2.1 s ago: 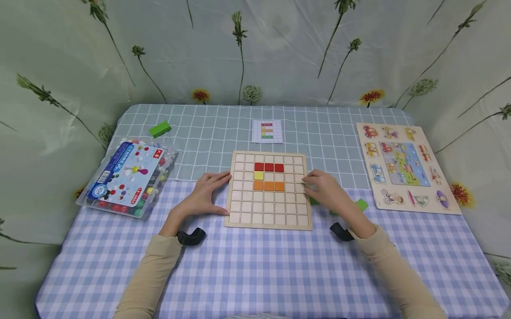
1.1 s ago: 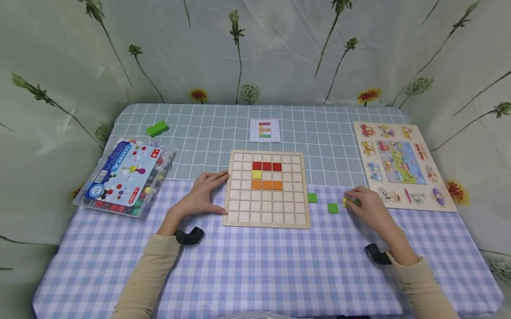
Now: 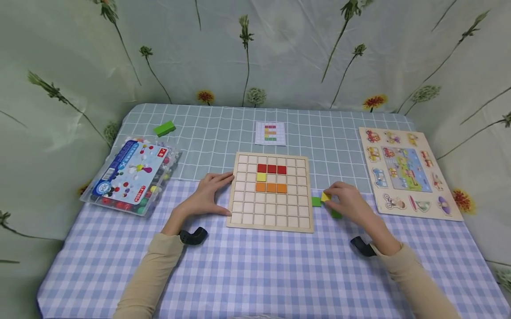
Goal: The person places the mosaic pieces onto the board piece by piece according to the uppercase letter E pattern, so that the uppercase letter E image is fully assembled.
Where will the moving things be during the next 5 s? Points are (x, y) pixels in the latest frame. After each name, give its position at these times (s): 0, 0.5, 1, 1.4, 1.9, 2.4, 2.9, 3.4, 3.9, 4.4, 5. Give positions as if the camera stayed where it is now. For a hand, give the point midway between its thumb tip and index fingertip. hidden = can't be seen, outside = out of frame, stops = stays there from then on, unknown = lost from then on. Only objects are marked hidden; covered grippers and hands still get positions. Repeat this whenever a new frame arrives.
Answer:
yellow square tile: (325, 198) (297, 197) (276, 197) (266, 198) (260, 197) stops
green square tile: (316, 202) (316, 202) (316, 202) (316, 202) (316, 202) (316, 202) (316, 202) (316, 200) (318, 201) (298, 201) (266, 208)
right hand: (323, 199) (295, 198) (274, 199) (263, 199) (256, 198) (273, 195) (305, 198) (313, 199) (317, 202) (297, 203) (264, 209)

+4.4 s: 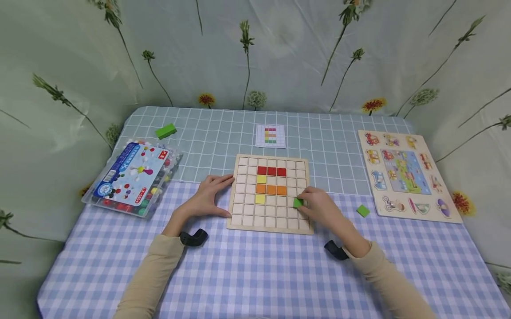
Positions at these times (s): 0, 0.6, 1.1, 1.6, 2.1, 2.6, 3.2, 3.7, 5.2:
green square tile: (298, 203) (267, 209) (263, 210) stops
green square tile: (336, 214) (336, 214) (336, 214) (336, 214) (336, 214) (336, 214) (336, 214) (335, 216) (274, 210)
right hand: (297, 205) (264, 211) (260, 211) (257, 212) (274, 209) (317, 208) (338, 214) (336, 218) (273, 211)

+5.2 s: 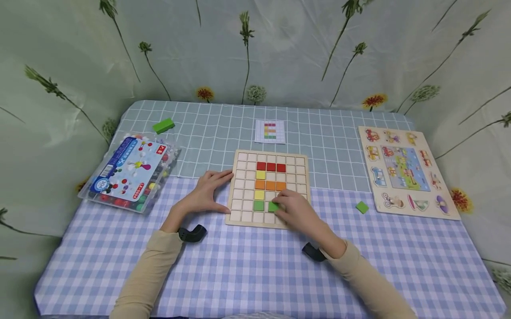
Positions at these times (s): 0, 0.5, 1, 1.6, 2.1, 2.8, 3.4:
green square tile: (362, 207) (362, 207) (362, 207) (363, 207) (364, 206) (360, 206) (323, 202)
right hand: (272, 207) (268, 208) (298, 205) (343, 205) (363, 207) (359, 207) (321, 202)

